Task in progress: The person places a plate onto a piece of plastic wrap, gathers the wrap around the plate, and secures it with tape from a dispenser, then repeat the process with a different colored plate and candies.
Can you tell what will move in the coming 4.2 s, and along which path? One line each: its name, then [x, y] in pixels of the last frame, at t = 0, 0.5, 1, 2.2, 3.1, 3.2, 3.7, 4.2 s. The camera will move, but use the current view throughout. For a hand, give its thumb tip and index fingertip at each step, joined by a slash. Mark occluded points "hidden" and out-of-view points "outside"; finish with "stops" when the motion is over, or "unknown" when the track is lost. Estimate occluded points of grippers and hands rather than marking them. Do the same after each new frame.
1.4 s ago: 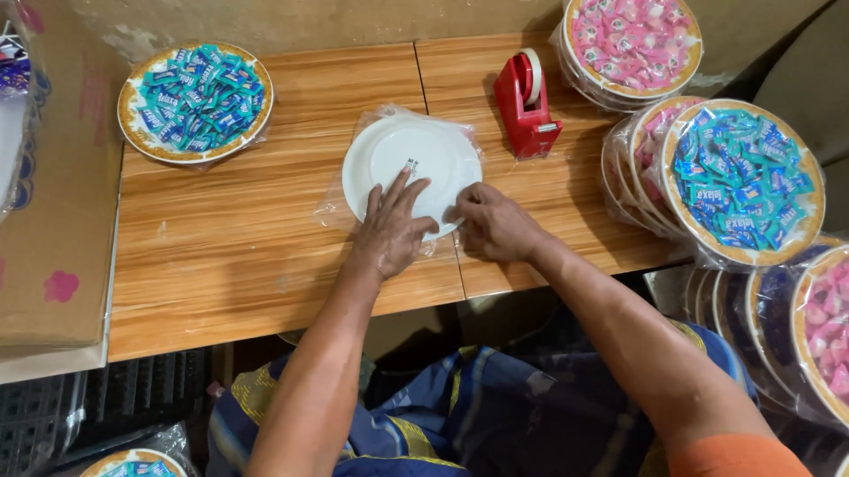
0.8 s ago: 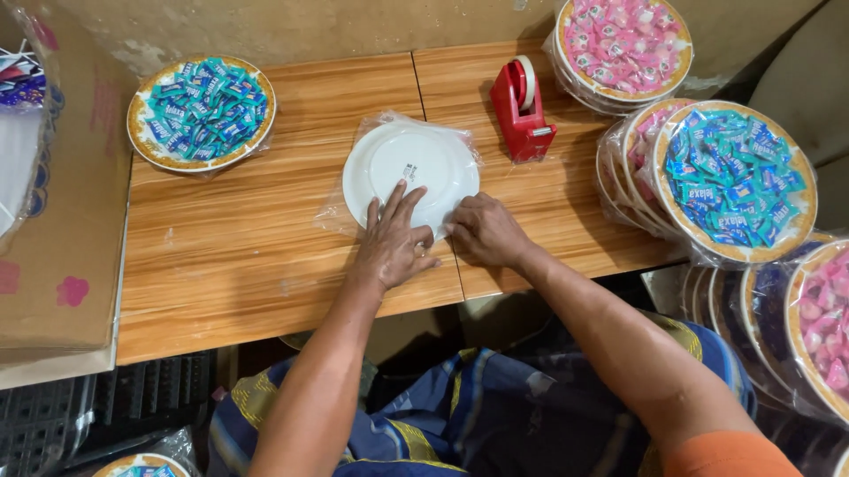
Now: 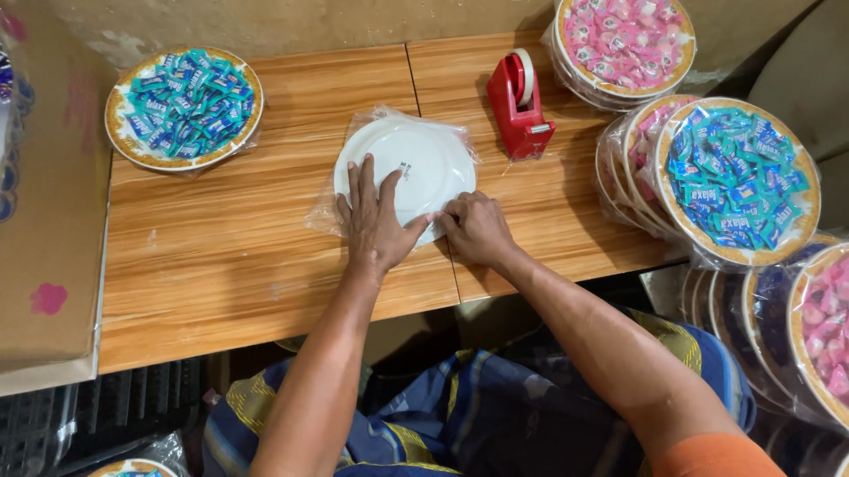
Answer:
strip of clear tape: hidden hidden hidden [545, 132] [439, 212] stops
right hand: [438, 216]/[451, 226] [456, 187]/[458, 196] [541, 110]/[540, 119] [537, 145]/[543, 149] [461, 214]/[440, 208] [459, 216]/[438, 207] [456, 219]/[434, 206] [462, 208]/[439, 202]

